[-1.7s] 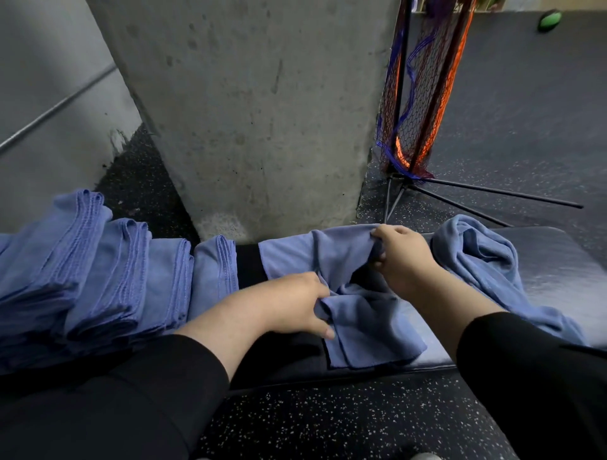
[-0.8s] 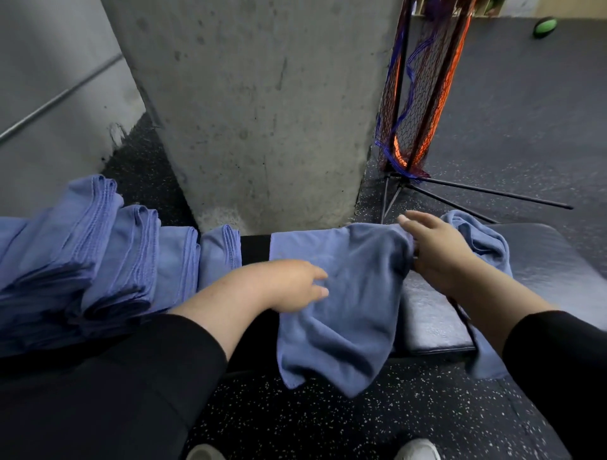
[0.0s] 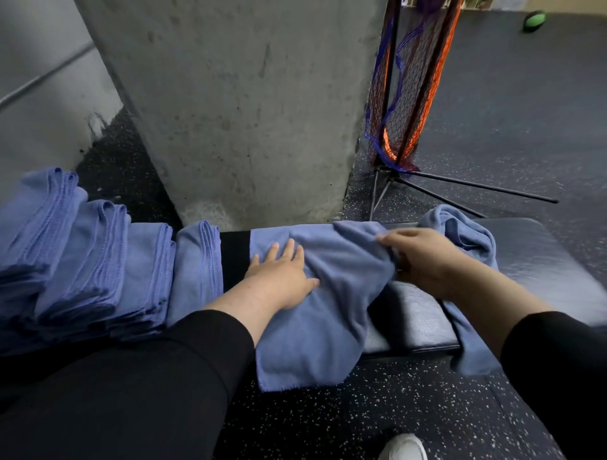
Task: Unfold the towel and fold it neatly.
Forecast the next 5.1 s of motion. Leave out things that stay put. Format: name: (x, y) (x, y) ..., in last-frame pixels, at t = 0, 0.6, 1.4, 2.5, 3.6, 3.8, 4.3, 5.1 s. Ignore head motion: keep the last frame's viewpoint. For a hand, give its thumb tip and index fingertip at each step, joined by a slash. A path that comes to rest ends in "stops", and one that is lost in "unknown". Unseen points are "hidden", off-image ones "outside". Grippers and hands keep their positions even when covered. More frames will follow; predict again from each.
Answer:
blue towel: (321, 299) (325, 296) (327, 290) (323, 265) (333, 288) (328, 283) (335, 308) (333, 293)
left hand: (318, 276)/(299, 242) (313, 259)/(296, 235) (323, 291)/(315, 256) (277, 293)/(293, 284) (256, 232)/(256, 247) (267, 231)/(259, 248) (276, 266)/(272, 275) (259, 216)/(255, 231)
right hand: (374, 240)/(371, 247) (378, 247)/(398, 260) (386, 312)/(380, 294) (403, 313)/(394, 291) (399, 236)/(411, 254) (375, 240)/(381, 256) (379, 261)/(392, 278) (386, 221)/(392, 238)

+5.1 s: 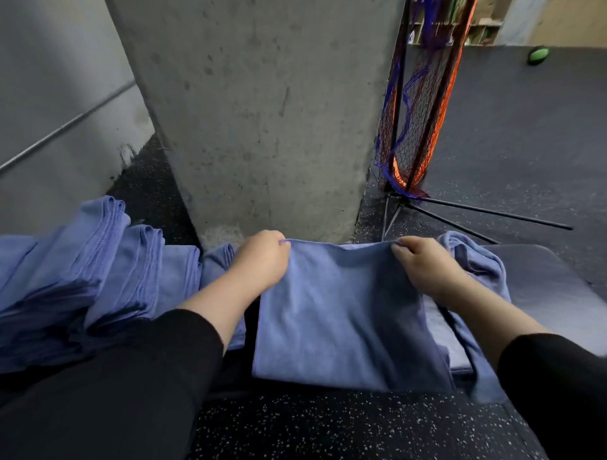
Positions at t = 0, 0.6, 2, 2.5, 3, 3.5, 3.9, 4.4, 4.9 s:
blue towel: (346, 315) (344, 354) (343, 322) (352, 296) (381, 318) (384, 364) (353, 310) (343, 304) (342, 304)
left hand: (278, 241)/(274, 254) (283, 294)/(282, 301) (285, 250)/(283, 252) (251, 203)/(250, 218) (177, 159)/(150, 212) (205, 242)/(205, 275) (275, 209)/(271, 194) (332, 302)/(322, 272) (326, 316)/(313, 279)
right hand: (395, 247)/(401, 263) (389, 291)/(409, 299) (403, 261)/(408, 257) (484, 213)/(492, 222) outside (585, 235)/(563, 245) (404, 209)/(415, 198) (352, 304)/(359, 272) (373, 316)/(366, 291)

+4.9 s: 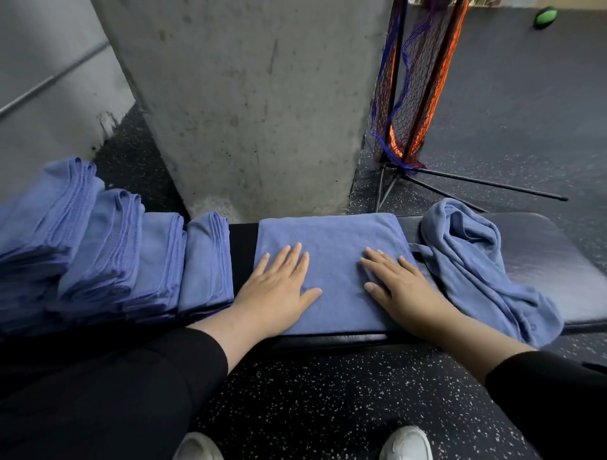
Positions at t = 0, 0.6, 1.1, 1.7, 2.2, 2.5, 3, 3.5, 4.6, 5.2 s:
blue towel: (334, 273) (333, 262) (341, 291) (342, 273) (340, 279) (332, 278) (329, 275) (325, 270) (336, 259) (341, 297)
left hand: (317, 285)/(304, 248) (304, 297)/(306, 304) (294, 293)/(273, 303) (267, 230)/(280, 224) (318, 269)/(323, 248) (296, 255)/(304, 256) (292, 261)/(292, 267) (297, 272)/(290, 272) (322, 318)/(310, 303) (328, 290)/(305, 296)
right hand: (365, 284)/(359, 260) (367, 296)/(378, 294) (410, 286)/(413, 293) (407, 235)/(403, 227) (361, 281)/(367, 279) (350, 285)/(365, 277) (344, 245)/(332, 240) (332, 270)/(335, 247) (368, 288)/(379, 294) (379, 293)/(373, 298)

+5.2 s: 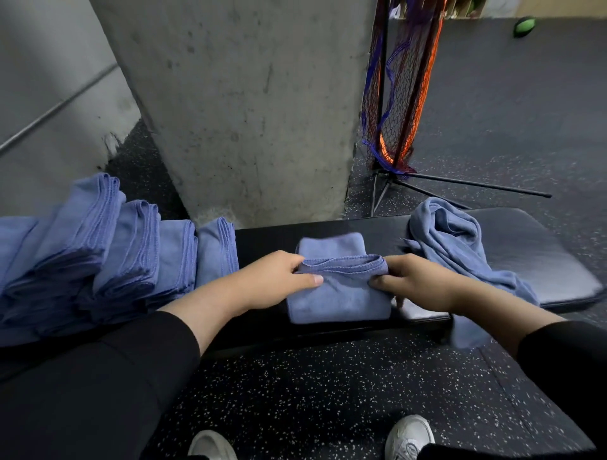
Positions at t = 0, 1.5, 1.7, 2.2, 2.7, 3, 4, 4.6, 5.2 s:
blue towel: (338, 283) (327, 271) (328, 267) (326, 254) (332, 249) (328, 236) (212, 250) (232, 271) (283, 229)
left hand: (326, 278)/(307, 286) (331, 300)/(322, 277) (330, 313)/(324, 275) (315, 256)/(304, 262) (333, 287)/(329, 248) (332, 270)/(321, 252) (224, 254)/(235, 248) (267, 246)/(278, 242) (377, 224)/(372, 226)
right hand: (372, 280)/(367, 285) (359, 318)/(355, 280) (363, 295)/(359, 282) (359, 260)/(367, 255) (353, 287)/(350, 251) (352, 252)/(358, 235) (267, 243)/(273, 257) (294, 224)/(303, 236) (436, 250)/(447, 258)

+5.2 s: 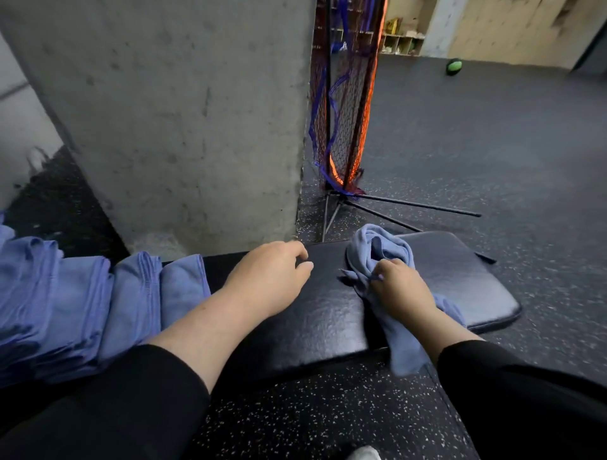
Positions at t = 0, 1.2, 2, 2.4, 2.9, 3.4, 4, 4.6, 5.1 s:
blue towel with printed logo: (389, 289) (319, 302) (285, 288) (283, 293) (284, 308) (267, 278) (280, 255) (329, 291) (307, 274)
left hand: (308, 258)/(305, 259) (268, 244)/(253, 257) (254, 221)/(245, 244) (286, 239)/(276, 219) (285, 243)/(289, 243) (219, 175)/(216, 199) (110, 137)/(93, 182) (85, 85)/(105, 119) (211, 157)/(216, 164)
right hand: (372, 277)/(383, 285) (300, 269)/(305, 263) (306, 269)/(321, 270) (288, 238)/(286, 244) (279, 248)/(274, 251) (312, 278)/(320, 276) (433, 179)/(426, 191) (540, 146)/(517, 157) (374, 170)/(371, 169)

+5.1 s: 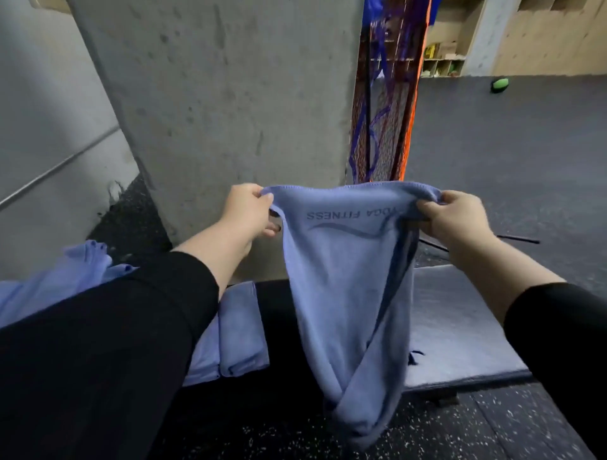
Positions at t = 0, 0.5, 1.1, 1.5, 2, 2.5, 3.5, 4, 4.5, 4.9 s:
blue towel with printed logo: (353, 304) (357, 332) (356, 332) (354, 316) (351, 306) (358, 308) (364, 323) (363, 329) (373, 332) (372, 321)
left hand: (269, 197)/(272, 203) (333, 309)/(315, 312) (319, 302)/(333, 302) (328, 304)/(328, 292) (337, 277)/(345, 262) (340, 284)/(346, 271) (336, 308)/(336, 307) (313, 285)/(324, 291) (320, 286)/(327, 293) (299, 280)/(306, 291)
right hand: (417, 205)/(414, 205) (378, 303)/(383, 292) (388, 303)/(403, 316) (389, 298)/(381, 292) (360, 289)/(365, 284) (380, 277)/(372, 278) (408, 289)/(406, 289) (422, 298)/(404, 288) (411, 283)/(409, 287) (428, 282)/(422, 298)

